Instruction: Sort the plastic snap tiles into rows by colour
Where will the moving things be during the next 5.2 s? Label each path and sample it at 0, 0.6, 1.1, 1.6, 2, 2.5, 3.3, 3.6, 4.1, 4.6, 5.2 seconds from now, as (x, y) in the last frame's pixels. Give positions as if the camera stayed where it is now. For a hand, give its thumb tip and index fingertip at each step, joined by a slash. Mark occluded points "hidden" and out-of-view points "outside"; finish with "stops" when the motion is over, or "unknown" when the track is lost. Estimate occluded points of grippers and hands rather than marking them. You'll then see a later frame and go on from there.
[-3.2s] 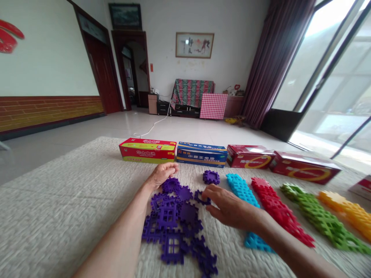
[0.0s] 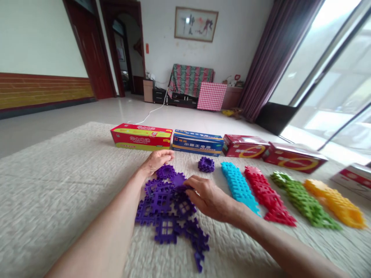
solid purple square tile: (183, 189) (202, 191) (204, 170) (204, 169) (206, 170) (206, 170) (206, 170) hidden hidden hidden hidden
solid purple square tile: (178, 179) (178, 179) (178, 179) (178, 179) (178, 179) (178, 180) (191, 182) (206, 169) stops
right hand: (190, 192)/(186, 193) (203, 198)/(199, 187) (210, 176)/(201, 161) (209, 176)/(200, 161) (190, 188)/(177, 181) (189, 185)/(182, 185) (195, 191)/(191, 178) (208, 178)/(203, 163) (213, 178)/(206, 165) (191, 190)/(177, 181) (192, 184)/(180, 180)

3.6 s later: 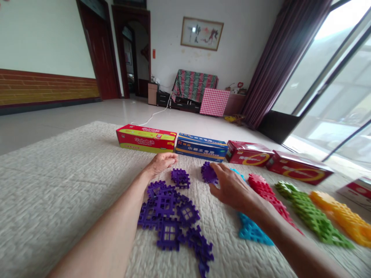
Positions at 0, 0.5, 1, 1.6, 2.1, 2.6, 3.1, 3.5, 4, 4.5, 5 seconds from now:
purple openwork snap tile: hidden hidden (179, 190) (180, 191) (210, 174) (211, 176) (210, 174) (210, 174) (210, 174) (210, 174) hidden
solid purple square tile: hidden hidden hidden (182, 183) (182, 183) (182, 183) (182, 183) (182, 183) (182, 183) (183, 191) (196, 187)
left hand: (177, 161)/(178, 157) (177, 161)/(178, 158) (177, 161)/(179, 157) (177, 161)/(179, 157) (177, 162)/(178, 157) (177, 161)/(178, 157) (175, 161)/(178, 157) (174, 173)/(182, 170) (176, 180)/(183, 175) (178, 182)/(184, 176) (179, 182)/(184, 176)
right hand: (212, 184)/(207, 169) (216, 184)/(210, 171) (195, 195)/(180, 186) (196, 189)/(184, 185) (219, 178)/(214, 177) (216, 176)/(212, 171) (194, 190)/(186, 189) (200, 200)/(194, 190) (194, 200)/(193, 184) (187, 206)/(186, 194) (206, 188)/(200, 184)

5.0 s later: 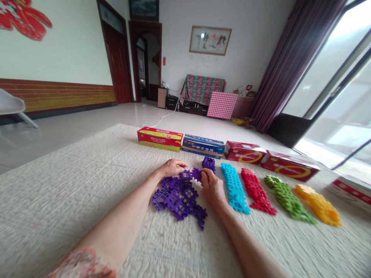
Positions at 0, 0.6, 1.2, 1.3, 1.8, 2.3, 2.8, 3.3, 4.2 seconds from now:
solid purple square tile: (197, 175) (201, 179) (209, 171) (208, 171) (209, 171) (209, 171) hidden hidden hidden
purple window tile: (185, 175) (185, 175) (185, 175) (185, 175) (185, 175) (187, 180) (194, 178) (208, 175) (208, 176)
purple openwork square tile: hidden hidden hidden hidden hidden hidden (188, 201) (188, 201) (183, 195)
left hand: (184, 170)/(188, 167) (184, 170)/(188, 167) (184, 170)/(188, 167) (184, 170)/(188, 167) (185, 171)/(189, 168) (186, 172)/(193, 168) (189, 172)/(195, 164) (186, 167)/(190, 162) (170, 173)/(176, 168)
right hand: (203, 174)/(200, 172) (200, 185)/(201, 178) (213, 179)/(209, 165) (213, 179)/(209, 165) (199, 185)/(191, 176) (194, 188)/(190, 173) (202, 177)/(199, 174) (217, 174)/(212, 171) (181, 198)/(178, 187)

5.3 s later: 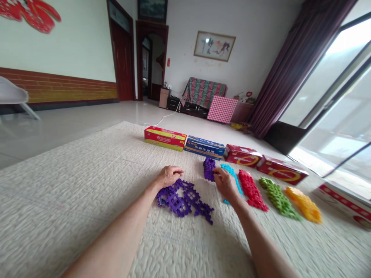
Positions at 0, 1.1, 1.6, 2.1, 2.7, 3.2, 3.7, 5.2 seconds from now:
purple cut-out square tile: hidden (189, 189) (191, 192) (196, 186) (198, 193) (200, 194) (211, 175) (209, 176)
left hand: (178, 175)/(184, 173) (179, 175)/(185, 173) (179, 174)/(184, 172) (178, 175)/(184, 172) (179, 175)/(184, 172) (179, 175)/(184, 172) (179, 175)/(184, 173) (172, 163)/(175, 160)
right hand: (216, 174)/(212, 171) (189, 190)/(185, 182) (192, 198)/(194, 193) (204, 187)/(203, 185) (209, 199)/(191, 190) (206, 201)/(193, 190) (211, 180)/(210, 169) (180, 188)/(170, 186)

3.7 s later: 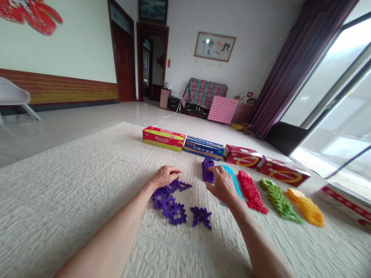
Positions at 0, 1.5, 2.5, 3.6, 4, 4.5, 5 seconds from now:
purple lattice snap tile: (164, 192) (168, 186) (208, 176) (210, 170) hidden hidden hidden
purple window tile: (169, 205) (169, 205) (169, 205) (203, 181) (208, 176) (209, 177) (210, 174)
left hand: (176, 176)/(182, 173) (169, 164)/(173, 160) (179, 177)/(184, 175) (179, 174)/(181, 172) (179, 174)/(181, 172) (179, 175)/(181, 172) (176, 172)/(179, 169)
right hand: (209, 181)/(208, 170) (177, 190)/(167, 187) (216, 178)/(214, 174) (207, 183)/(204, 177) (214, 181)/(211, 180) (217, 180)/(214, 173) (199, 186)/(193, 184)

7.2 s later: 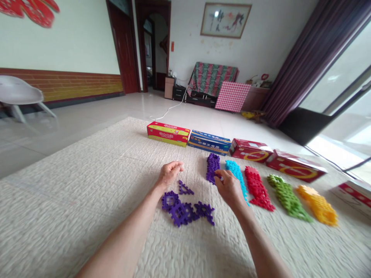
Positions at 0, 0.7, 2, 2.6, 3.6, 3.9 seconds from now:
purple window tile: (180, 214) (180, 214) (180, 214) (202, 186) (213, 180) (212, 179)
right hand: (216, 177)/(213, 174) (220, 178)/(215, 171) (176, 229)/(177, 204) (196, 189)/(201, 180) (220, 180)/(214, 175) (220, 179)/(215, 173)

